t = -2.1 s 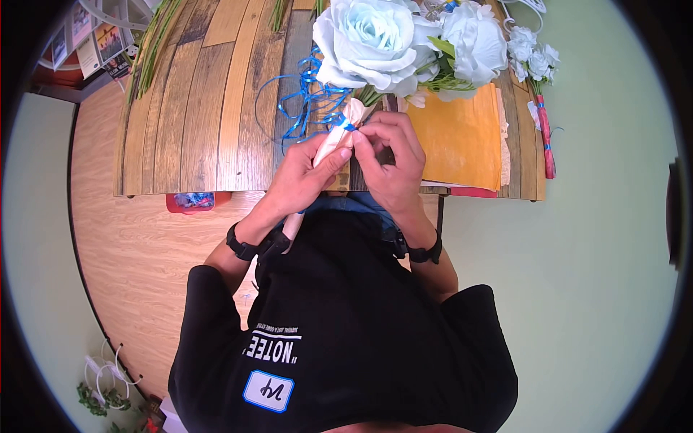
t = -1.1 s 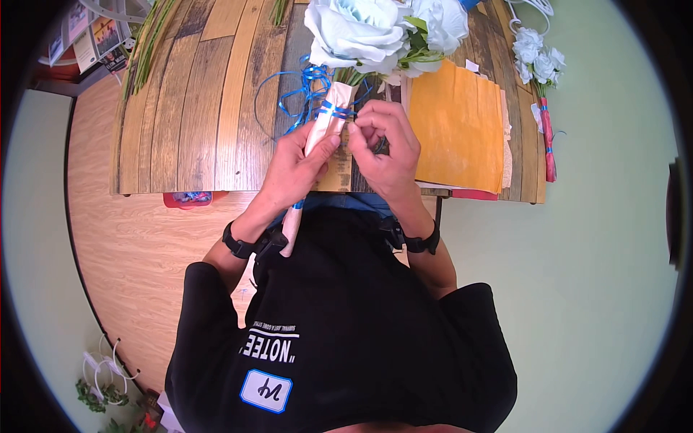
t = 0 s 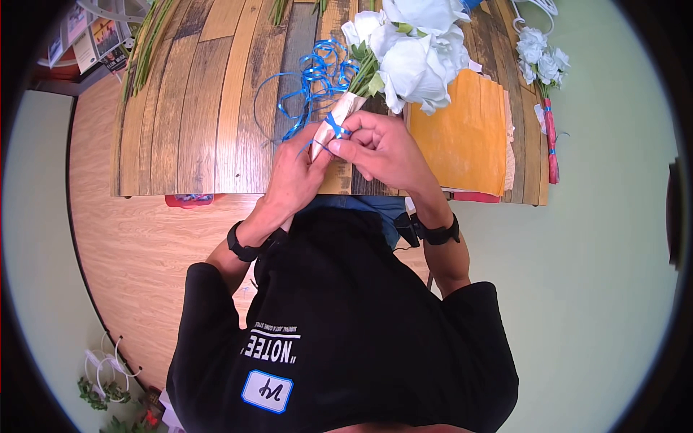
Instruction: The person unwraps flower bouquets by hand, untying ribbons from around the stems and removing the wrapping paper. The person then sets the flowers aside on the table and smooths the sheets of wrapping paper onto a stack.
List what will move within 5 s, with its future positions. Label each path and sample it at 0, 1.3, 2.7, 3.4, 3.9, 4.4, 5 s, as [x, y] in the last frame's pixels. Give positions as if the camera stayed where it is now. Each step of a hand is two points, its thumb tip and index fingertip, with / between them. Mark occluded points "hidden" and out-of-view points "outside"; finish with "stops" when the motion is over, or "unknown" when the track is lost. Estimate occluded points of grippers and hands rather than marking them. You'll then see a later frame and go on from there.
bunch of pale blue and white artificial flowers: [403, 54] [386, 38] [355, 22] [138, 35] [112, 85] [120, 89] [140, 77]
peach wrapping paper sheet: [319, 149] [312, 136] [291, 123] [206, 140] [199, 153] [207, 153] [235, 150]
shiny blue ribbon: [336, 127] [326, 114] [409, 99] [508, 78] [415, 39] [347, 75] [349, 83]
shiny blue ribbon: hidden hidden hidden [229, 183] [228, 186] [233, 186] [258, 183]
left hand: [332, 148]/[329, 131] [324, 131]/[315, 100] [309, 120]/[299, 99] [203, 113]/[210, 114] [187, 130]/[191, 111] [196, 129]/[204, 120] [214, 119]/[228, 98]
right hand: [333, 148]/[338, 143] [334, 137]/[346, 112] [505, 132]/[478, 152] [561, 84]/[535, 89] [422, 7]/[401, 30] [320, 68]/[323, 68] [290, 146]/[298, 132]

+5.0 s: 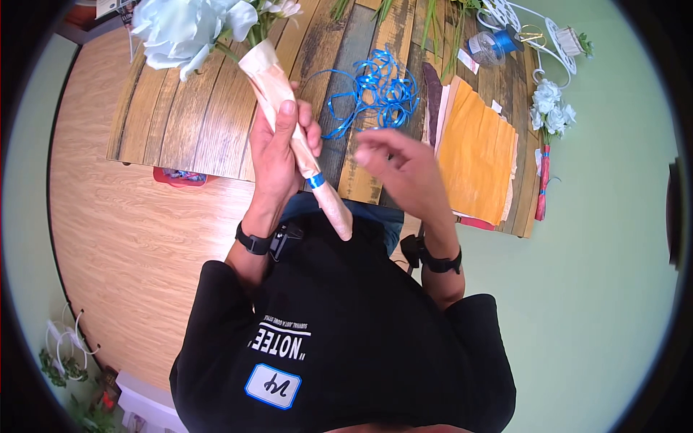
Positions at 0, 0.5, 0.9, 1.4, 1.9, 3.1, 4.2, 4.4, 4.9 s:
bunch of pale blue and white artificial flowers: [206, 24] [245, 11] outside [306, 2] [354, 27] outside outside outside outside
peach wrapping paper sheet: [297, 141] [339, 144] [342, 136] [371, 158] [378, 172] [398, 147] [400, 120] [402, 111] [360, 83]
shiny blue ribbon: [315, 181] [359, 186] [361, 183] [384, 198] [386, 207] [418, 193] [420, 169] [412, 164] [383, 154]
left hand: [285, 101]/[298, 83] [312, 91]/[355, 75] [333, 83]/[354, 89] [380, 109]/[387, 111] [382, 110]/[399, 119] [406, 91]/[411, 95] [406, 52]/[402, 57] [409, 46]/[405, 52] [360, 20]/[365, 28]
right hand: [362, 152]/[364, 139] [343, 206]/[336, 207] [346, 205]/[362, 187] [387, 190]/[385, 188] [470, 181]/[463, 168] [422, 224]/[428, 216] [424, 199]/[433, 191] [432, 170]/[448, 150] [392, 160]/[403, 155]

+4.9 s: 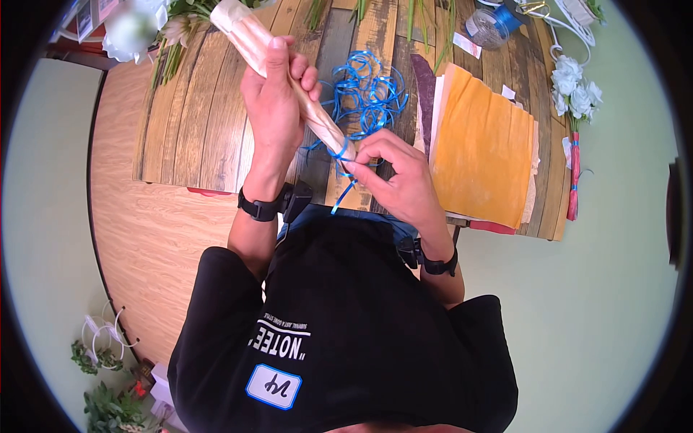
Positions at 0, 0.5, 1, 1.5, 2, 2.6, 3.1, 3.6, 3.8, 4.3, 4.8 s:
bunch of pale blue and white artificial flowers: [168, 16] [114, 49] [91, 76] [108, 77] [145, 50] outside outside outside outside [163, 32] [167, 23]
peach wrapping paper sheet: [298, 97] [244, 100] [223, 122] [222, 132] [269, 127] [327, 129] [354, 137] [365, 146] [352, 136] [292, 135] [317, 156]
shiny blue ribbon: [341, 162] [447, 155] [450, 82] [367, 101] [345, 95] hidden hidden hidden hidden hidden hidden
left hand: [275, 39]/[295, 41] [170, 53]/[191, 43] [156, 85]/[178, 72] [187, 96]/[209, 86] [246, 86]/[266, 78] [332, 123]/[336, 82] [362, 146]/[362, 112] [358, 153]/[370, 127] [327, 153]/[293, 114] [282, 132]/[282, 105] [269, 114]/[261, 80]
right hand: [354, 167]/[365, 160] [449, 134]/[457, 137] [436, 98]/[446, 101] [379, 103]/[385, 102] [309, 139]/[322, 128] [354, 147]/[335, 141] [349, 168]/[355, 153] [385, 168]/[364, 159] [358, 164]/[355, 156] [304, 186]/[321, 165] [339, 169]/[334, 166]

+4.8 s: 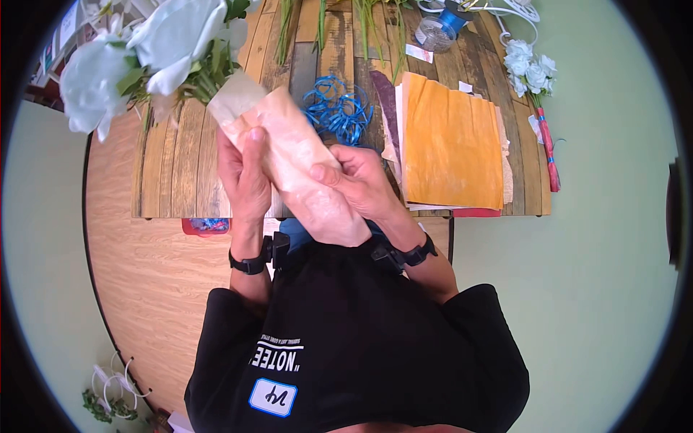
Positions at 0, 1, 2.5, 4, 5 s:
bunch of pale blue and white artificial flowers: [168, 60] [226, 40] [185, 59] [292, 24] [192, 49]
peach wrapping paper sheet: [296, 160] [305, 164] [281, 155] [272, 148] [255, 133]
left hand: [253, 129]/[244, 105] [260, 121]/[303, 87] [240, 132]/[246, 112] [248, 140]/[256, 122] [231, 125]/[230, 112]
right hand: [315, 167]/[312, 169] [297, 159]/[313, 149] [301, 155]/[329, 103] [291, 133]/[311, 128] [244, 174]/[255, 131]

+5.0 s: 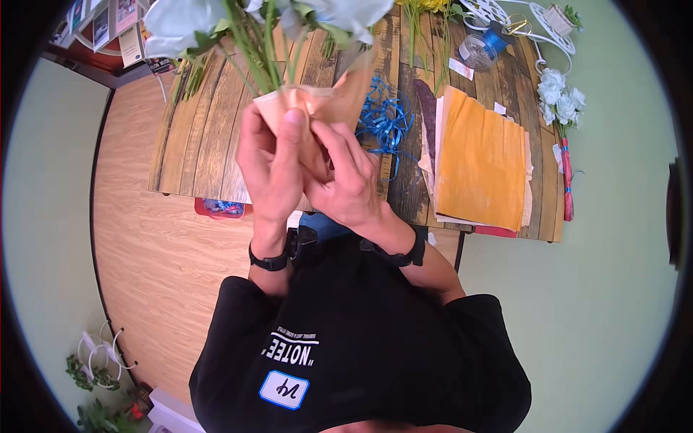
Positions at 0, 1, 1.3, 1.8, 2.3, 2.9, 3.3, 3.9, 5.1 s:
bunch of pale blue and white artificial flowers: [260, 24] [277, 19] [285, 21] [292, 5] outside outside outside outside [412, 10]
peach wrapping paper sheet: [314, 124] [300, 182] [296, 173] [291, 170] [281, 158] [259, 174] hidden hidden hidden
left hand: [292, 112]/[290, 98] [281, 95]/[316, 75] [291, 89]/[322, 71] [296, 91]/[325, 75] [296, 48]/[332, 33] [237, 111]/[266, 91] unknown
right hand: [294, 165]/[315, 122] [355, 162]/[368, 147] [347, 168]/[363, 152] [339, 153]/[353, 146] [342, 141]/[351, 131] [426, 72]/[419, 87] [440, 2]/[445, 15] [406, 0]/[413, 8] [394, 10]/[411, 19]

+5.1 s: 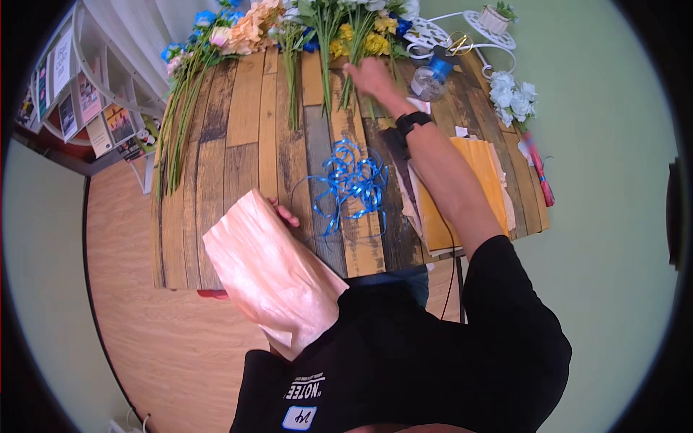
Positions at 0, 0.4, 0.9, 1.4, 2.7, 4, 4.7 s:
peach wrapping paper sheet: hidden [293, 277] [378, 258] [435, 252] [468, 188] stops
right hand: [345, 66]/[361, 71] [341, 164]/[348, 151] [428, 228]/[421, 223] [480, 234]/[474, 213] [503, 190]/[501, 192] [498, 153]/[492, 156] [491, 160]/[497, 154]

